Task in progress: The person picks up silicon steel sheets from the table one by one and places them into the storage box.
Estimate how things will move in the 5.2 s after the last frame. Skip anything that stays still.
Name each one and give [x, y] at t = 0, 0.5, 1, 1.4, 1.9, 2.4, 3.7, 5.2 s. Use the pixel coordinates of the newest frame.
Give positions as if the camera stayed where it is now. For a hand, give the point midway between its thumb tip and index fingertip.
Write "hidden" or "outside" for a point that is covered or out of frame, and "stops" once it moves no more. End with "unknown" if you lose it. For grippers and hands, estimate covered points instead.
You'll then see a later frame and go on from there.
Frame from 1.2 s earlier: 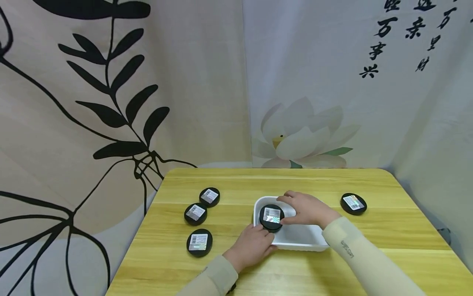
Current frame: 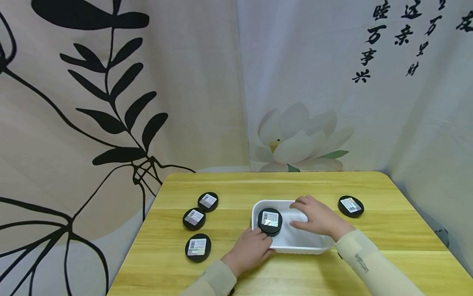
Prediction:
right hand: [286, 216] [291, 216] [296, 217] [300, 217] [305, 218] [308, 218] [318, 215] [325, 211]

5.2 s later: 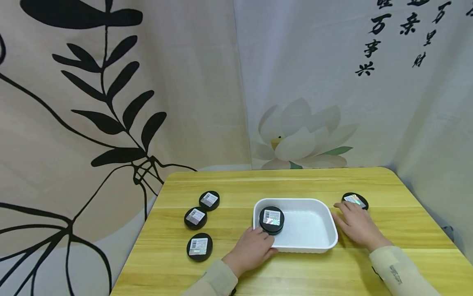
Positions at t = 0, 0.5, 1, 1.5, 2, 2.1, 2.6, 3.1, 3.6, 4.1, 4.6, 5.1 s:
right hand: [328, 209] [334, 207] [334, 205] [335, 203] [336, 202] stops

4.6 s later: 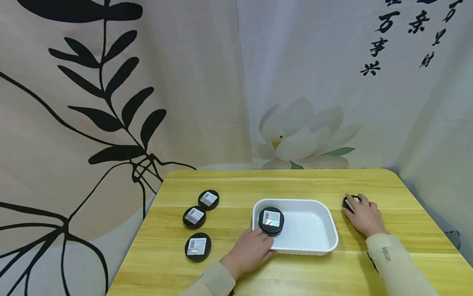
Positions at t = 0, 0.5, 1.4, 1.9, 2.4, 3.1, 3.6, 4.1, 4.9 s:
black round steel sheet with label: [354, 206] [353, 208] [355, 212] [354, 215] [355, 220] [351, 223] [351, 223] [349, 220] [342, 218]
right hand: [339, 201] [339, 203] [341, 207] [341, 210] [341, 215] [337, 218] [334, 219] [335, 216] [327, 214]

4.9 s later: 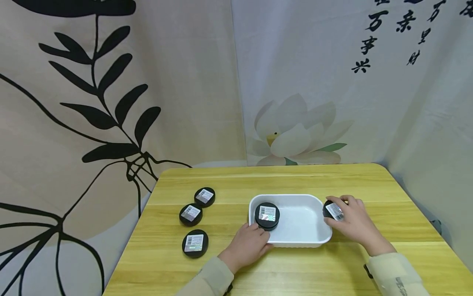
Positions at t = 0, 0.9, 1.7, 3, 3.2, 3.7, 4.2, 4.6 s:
black round steel sheet with label: [336, 210] [322, 207] [309, 207] [297, 212] [297, 212] [295, 215] [292, 216] [291, 217]
right hand: [321, 208] [308, 206] [295, 209] [284, 216] [285, 216] [281, 218] [279, 220] [278, 220]

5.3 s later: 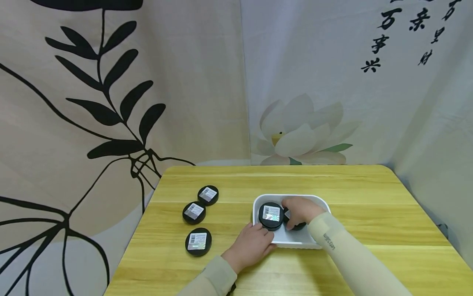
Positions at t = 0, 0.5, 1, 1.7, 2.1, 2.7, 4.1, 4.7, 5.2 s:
right hand: [281, 221] [282, 222] [282, 220] [289, 218] [289, 217] [295, 219] [307, 238] [312, 248] [311, 249]

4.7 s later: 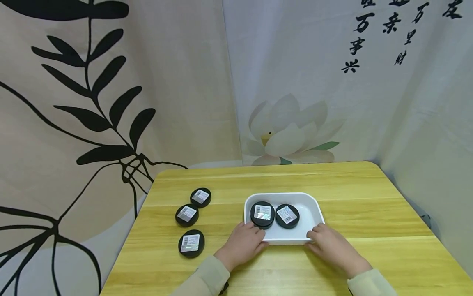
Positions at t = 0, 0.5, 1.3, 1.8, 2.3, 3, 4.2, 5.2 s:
left hand: [260, 241] [260, 242] [260, 242] [260, 242] [255, 235] [238, 232] [206, 234] [203, 237]

